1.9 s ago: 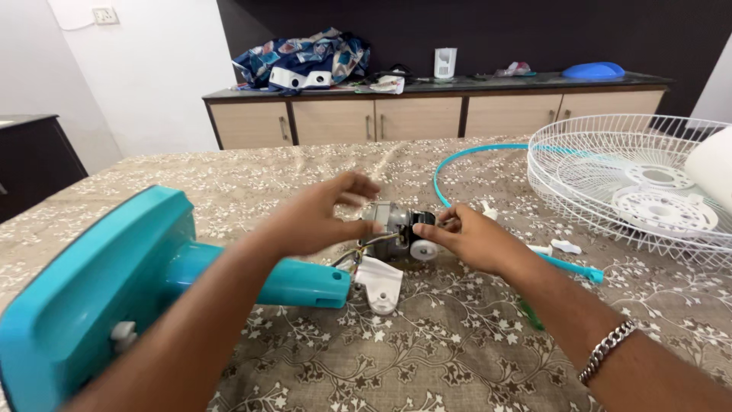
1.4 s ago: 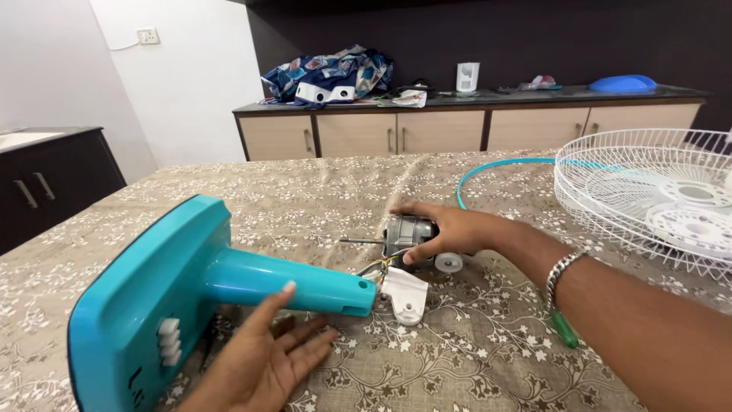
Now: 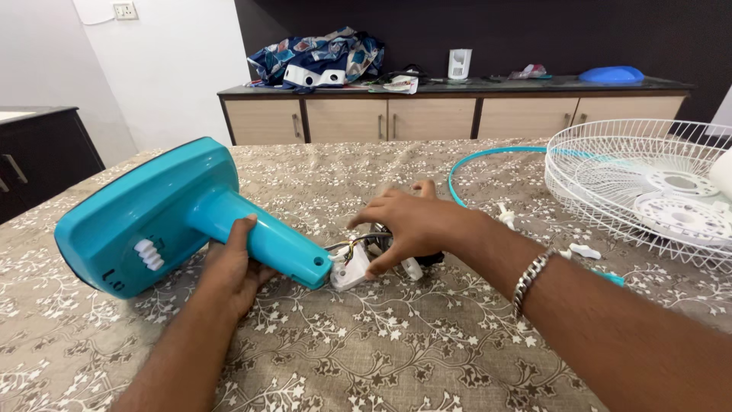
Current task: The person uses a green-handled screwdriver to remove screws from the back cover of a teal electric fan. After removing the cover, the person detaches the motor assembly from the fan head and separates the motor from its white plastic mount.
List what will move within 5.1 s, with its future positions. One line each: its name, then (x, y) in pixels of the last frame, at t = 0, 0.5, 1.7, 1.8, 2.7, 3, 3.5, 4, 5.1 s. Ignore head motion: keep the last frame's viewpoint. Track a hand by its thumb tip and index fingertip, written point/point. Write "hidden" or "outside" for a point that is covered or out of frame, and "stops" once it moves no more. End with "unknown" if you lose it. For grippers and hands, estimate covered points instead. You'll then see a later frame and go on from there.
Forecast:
teal fan base with neck: (183, 217) (171, 219) (202, 218) (203, 217) (204, 218) (197, 218) (185, 217) (188, 213) (201, 203)
metal fan motor: (406, 252) (406, 252) (406, 252) (406, 252) (428, 241) (422, 237) (421, 242) (416, 246) (388, 243)
white plastic motor mount: (351, 269) (349, 257) (369, 230) (371, 231) (371, 232) (370, 232) (362, 234) (348, 241) (333, 270)
left hand: (252, 217)/(247, 221) (243, 215)/(226, 213) (336, 217)/(330, 212) (335, 218)/(328, 214) (332, 215)/(331, 214) (333, 216)/(330, 215) (322, 218)/(322, 218) (294, 219)/(300, 225) (322, 258)/(297, 209)
right hand: (376, 283)/(355, 229) (368, 278)/(353, 224) (377, 215)/(377, 203) (379, 212)/(378, 205) (411, 280)/(432, 204) (420, 248)/(447, 201) (400, 226)/(407, 248) (400, 225)/(420, 232) (376, 220)/(391, 239)

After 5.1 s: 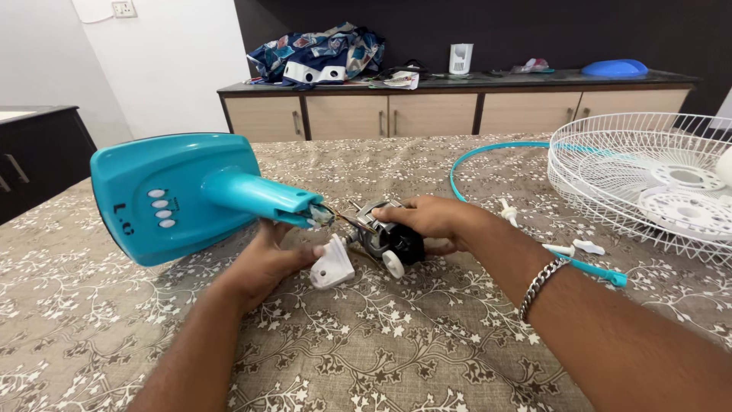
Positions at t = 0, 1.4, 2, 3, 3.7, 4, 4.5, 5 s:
teal fan base with neck: (197, 197) (193, 199) (200, 200) (200, 200) (203, 198) (210, 199) stops
metal fan motor: (387, 236) (393, 237) (396, 241) (400, 253) (393, 217) (396, 242) (405, 241) (410, 239)
white plastic motor mount: (332, 264) (330, 255) (331, 267) (330, 278) (333, 252) (335, 258) (343, 255) (347, 247)
left hand: (320, 252)/(296, 203) (310, 239)/(315, 240) (317, 271)/(307, 245) (318, 278)/(317, 247) (288, 210)/(323, 222) (304, 212)/(328, 223) (315, 214)/(339, 226) (310, 209)/(336, 216)
right hand: (375, 213)/(390, 232) (390, 230)/(394, 239) (378, 229)/(388, 237) (373, 242)/(404, 212) (401, 263)/(377, 187) (409, 278)/(379, 221) (421, 276)/(403, 209) (401, 282)/(417, 194)

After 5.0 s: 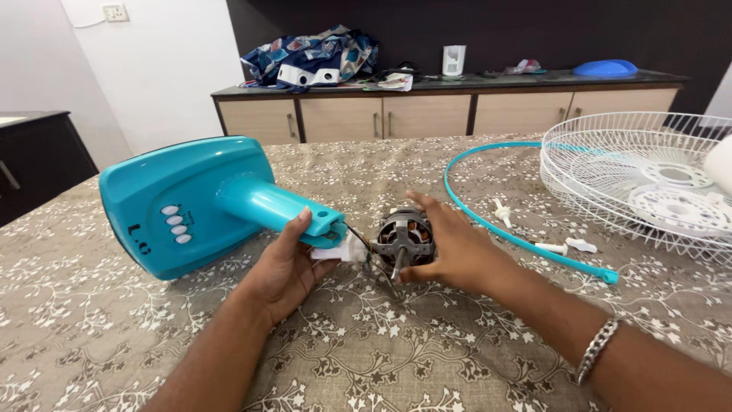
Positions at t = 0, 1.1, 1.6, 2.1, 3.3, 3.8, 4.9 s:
teal fan base with neck: (208, 204) (217, 204) (210, 210) (216, 208) (174, 220) (194, 217) (188, 216)
metal fan motor: (405, 240) (407, 217) (413, 223) (402, 246) (420, 216) (406, 227) (430, 216)
white plastic motor mount: (342, 250) (351, 213) (348, 229) (340, 268) (367, 181) (348, 227) (367, 216)
left hand: (305, 213)/(331, 219) (374, 260)/(362, 246) (357, 257)/(339, 197) (342, 239)/(343, 217) (280, 214)/(294, 219) (286, 213)/(298, 218) (303, 217)/(296, 218)
right hand: (396, 284)/(411, 196) (406, 195)/(407, 190) (412, 212)/(414, 189) (389, 270)/(395, 218) (430, 199)/(429, 202) (417, 224)/(409, 200) (414, 227)/(434, 191)

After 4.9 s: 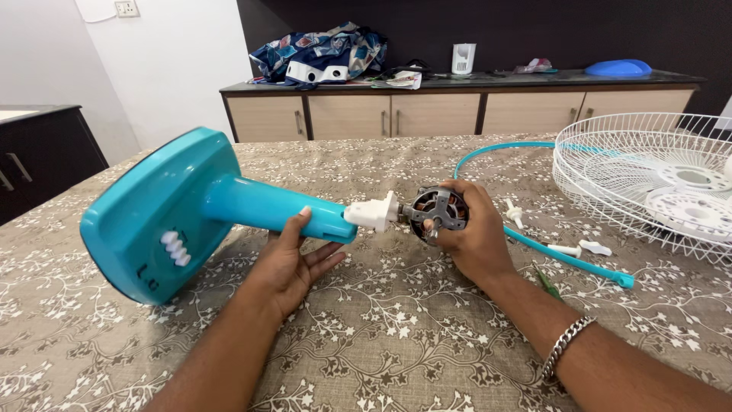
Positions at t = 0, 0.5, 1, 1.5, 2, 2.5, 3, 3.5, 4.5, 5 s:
teal fan base with neck: (194, 209) (177, 211) (172, 214) (184, 212) (196, 211) (186, 210) (175, 222) (165, 219) stops
metal fan motor: (437, 214) (427, 217) (427, 218) (429, 216) (428, 217) (425, 217) (420, 212) (416, 210) (411, 219) (414, 225)
white plastic motor mount: (373, 213) (360, 203) (357, 228) (364, 219) (365, 223) (363, 228) (361, 227) (353, 227) (351, 234) (351, 234)
left hand: (309, 212)/(302, 213) (282, 201)/(303, 212) (278, 201)/(302, 212) (292, 200)/(315, 209) (320, 209)/(326, 213) (336, 215)/(336, 212) (334, 215)/(331, 214) (325, 216)/(331, 211) (326, 222)/(327, 209) (327, 224)/(328, 209)
right hand: (421, 224)/(442, 188) (410, 234)/(433, 193) (406, 236)/(432, 194) (404, 237)/(438, 194) (405, 237)/(437, 192) (406, 239)/(435, 194) (409, 240)/(427, 193) (408, 243)/(424, 197) (401, 252)/(419, 202) (398, 248)/(419, 200)

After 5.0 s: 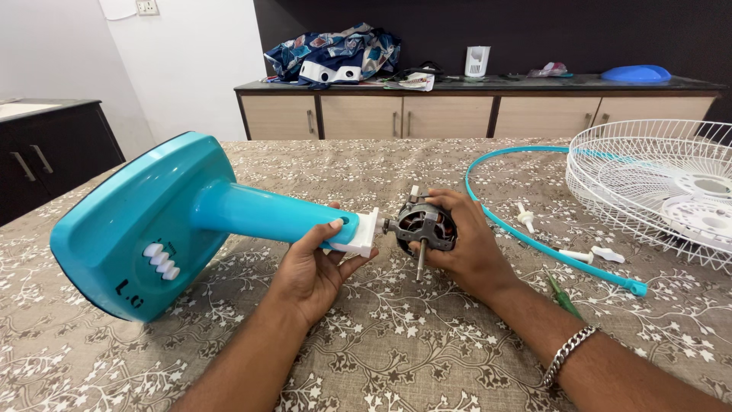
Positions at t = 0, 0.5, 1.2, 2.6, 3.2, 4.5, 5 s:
teal fan base with neck: (183, 219) (178, 217) (177, 221) (183, 220) (186, 215) (198, 217) (182, 214)
metal fan motor: (424, 227) (428, 230) (441, 219) (438, 228) (438, 229) (428, 230) (422, 232)
white plastic motor mount: (361, 235) (358, 242) (374, 222) (370, 213) (373, 213) (369, 225) (365, 216)
left hand: (338, 223)/(339, 209) (333, 220)/(338, 202) (293, 199)/(312, 205) (352, 199)/(352, 207) (356, 197)/(352, 203) (339, 205)/(349, 223) (341, 197)/(350, 206)
right hand: (408, 249)/(430, 202) (417, 239)/(433, 200) (440, 219)/(449, 192) (432, 237)/(441, 197) (432, 238)/(441, 197) (415, 247)/(434, 203) (408, 252)/(431, 205)

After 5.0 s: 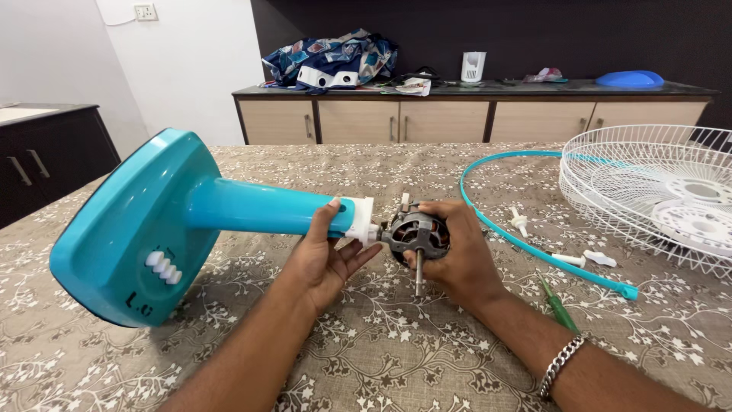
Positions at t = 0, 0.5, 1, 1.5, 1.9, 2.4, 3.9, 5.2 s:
metal fan motor: (417, 237) (404, 251) (399, 258) stops
white plastic motor mount: (361, 221) (348, 242) (345, 248) (345, 247) (343, 252) stops
left hand: (337, 202)/(346, 212) (322, 211)/(342, 223) (322, 216)/(342, 227) (324, 217)/(344, 229) (325, 216)/(344, 232) (337, 223)/(350, 236) (337, 223)/(353, 239) (317, 223)/(337, 240)
right hand: (404, 257)/(427, 210) (393, 277)/(407, 226) (385, 293)/(398, 238) (424, 281)/(404, 231) (433, 224)/(423, 221) (423, 228)/(426, 222) (422, 236)/(427, 223) (410, 274)/(413, 227)

